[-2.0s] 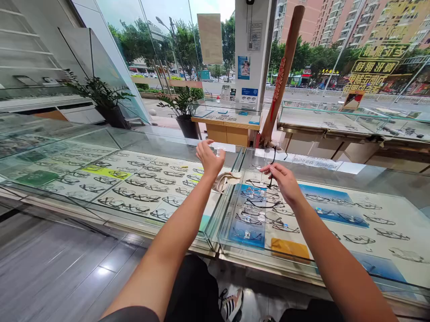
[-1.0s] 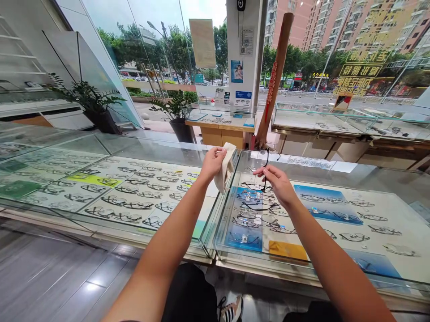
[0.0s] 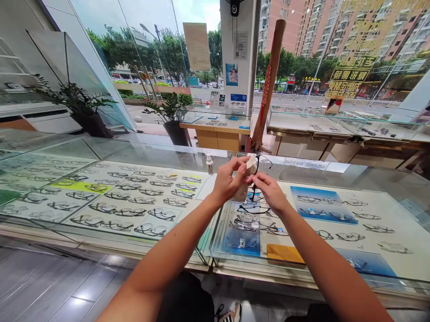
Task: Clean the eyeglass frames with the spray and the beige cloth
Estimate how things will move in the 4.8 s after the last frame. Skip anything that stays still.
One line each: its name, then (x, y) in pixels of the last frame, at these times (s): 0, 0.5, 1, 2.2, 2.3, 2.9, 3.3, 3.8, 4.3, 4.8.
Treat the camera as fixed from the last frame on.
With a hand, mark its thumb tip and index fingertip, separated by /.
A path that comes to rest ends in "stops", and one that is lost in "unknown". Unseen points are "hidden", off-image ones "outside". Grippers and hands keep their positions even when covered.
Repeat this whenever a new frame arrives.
black half-rim eyeglasses: (257, 173) (255, 174) (253, 174) (256, 174) (256, 174) (255, 174) (255, 176) (256, 185) (256, 184) (260, 173)
left hand: (246, 165)/(245, 169) (252, 165)/(248, 172) (250, 165)/(245, 164) (255, 177)/(252, 174) (254, 176)/(251, 174) (254, 177)/(251, 170) (255, 178)/(250, 173) (255, 169)/(251, 175) (257, 175)/(252, 176) (249, 163)/(252, 170)
right hand: (252, 177)/(247, 184) (251, 180)/(246, 187) (250, 180)/(244, 188) (254, 180)/(249, 187) (254, 180)/(249, 187) (254, 179)/(249, 186) (252, 180)/(250, 188) (252, 182)/(252, 192) (254, 183)/(255, 191) (263, 172)/(260, 177)

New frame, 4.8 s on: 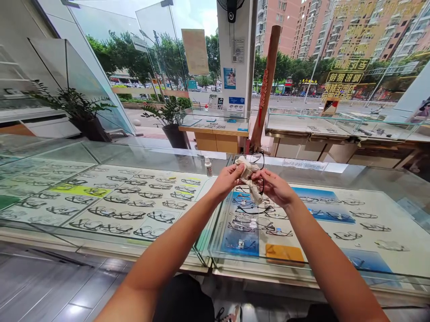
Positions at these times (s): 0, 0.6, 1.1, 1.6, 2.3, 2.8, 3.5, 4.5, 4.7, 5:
black half-rim eyeglasses: (257, 174) (262, 169) (262, 169) (261, 169) (259, 167) (259, 168) (256, 164) (258, 167) (257, 165) (254, 163)
left hand: (246, 165)/(249, 171) (249, 169)/(254, 172) (250, 168)/(253, 170) (258, 178)/(255, 173) (260, 179)/(263, 173) (258, 176)/(261, 169) (255, 175)/(255, 175) (256, 177)/(255, 179) (255, 175)/(255, 176) (254, 173)/(254, 173)
right hand: (260, 173)/(256, 178) (265, 167)/(260, 170) (265, 167)/(259, 170) (263, 168)/(257, 172) (259, 170)/(253, 174) (257, 171)/(251, 173) (258, 186)/(262, 171) (258, 186)/(261, 179) (258, 184)/(262, 178) (258, 182)/(268, 178)

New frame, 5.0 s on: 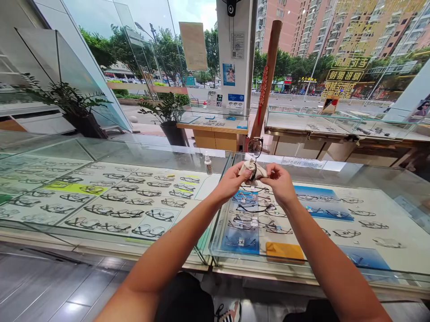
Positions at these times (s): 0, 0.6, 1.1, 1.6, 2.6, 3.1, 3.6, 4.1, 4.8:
beige cleaning cloth: (252, 171) (251, 172) (250, 175) (250, 176) (251, 176) (236, 167) (216, 189) (205, 193) (205, 193)
black half-rim eyeglasses: (255, 161) (257, 164) (256, 165) (259, 166) (260, 165) (273, 159) (271, 165) (255, 169) (252, 162)
left hand: (255, 171)/(256, 171) (258, 174)/(254, 174) (253, 172)/(251, 177) (257, 173)/(256, 174) (256, 172)/(258, 173) (233, 153)/(236, 157) (230, 182)/(227, 179) (257, 183)/(253, 157) (247, 167)/(232, 152)
right hand: (260, 180)/(270, 176) (256, 185)/(264, 182) (255, 186)/(263, 183) (253, 189)/(262, 186) (257, 171)/(255, 174) (275, 161)/(271, 159) (273, 163)/(269, 166) (262, 175)/(264, 183) (260, 174)/(270, 159)

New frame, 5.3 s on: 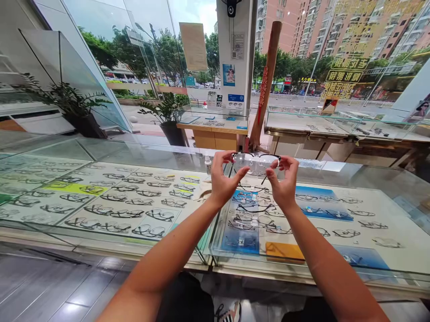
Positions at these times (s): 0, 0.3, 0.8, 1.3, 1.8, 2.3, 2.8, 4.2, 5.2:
right hand: (266, 170)/(279, 159) (266, 169)/(279, 156) (266, 169)/(279, 155) (265, 168)/(277, 152) (263, 169)/(273, 153) (266, 168)/(276, 154) (267, 167)/(278, 154) (266, 168)/(278, 151) (276, 161)/(272, 152)

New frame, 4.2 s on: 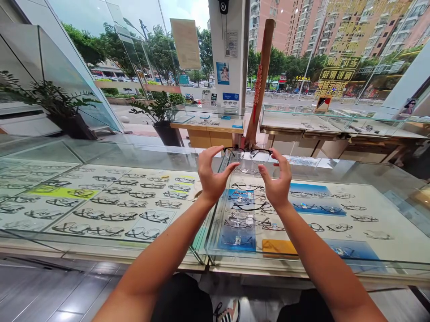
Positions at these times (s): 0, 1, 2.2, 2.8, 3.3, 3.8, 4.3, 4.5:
black half-rim eyeglasses: (247, 155) (245, 155) (243, 159) (245, 167) (247, 162) (244, 162) (245, 167) (247, 174)
left hand: (239, 164)/(223, 148) (240, 166)/(223, 149) (239, 164)/(227, 145) (247, 173)/(243, 151) (242, 167)/(237, 159) (248, 168)/(244, 171) (238, 167)/(238, 169) (242, 172)/(241, 174)
right hand: (260, 166)/(270, 149) (269, 160)/(266, 150) (266, 161)/(261, 157) (252, 170)/(252, 172) (255, 168)/(254, 169) (248, 176)/(243, 171) (271, 160)/(269, 163) (262, 175)/(265, 168)

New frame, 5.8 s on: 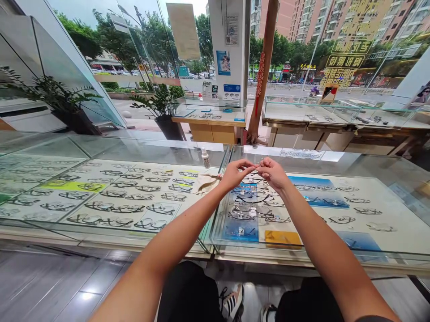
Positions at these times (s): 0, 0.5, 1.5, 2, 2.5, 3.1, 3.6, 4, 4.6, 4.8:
left hand: (257, 168)/(255, 169) (255, 168)/(254, 170) (249, 163)/(250, 163) (250, 162)/(250, 165) (243, 156)/(242, 158) (248, 162)/(247, 164) stops
right hand: (255, 170)/(268, 167) (254, 169)/(268, 168) (266, 170)/(274, 163) (269, 172)/(276, 162) (272, 173)/(279, 162) stops

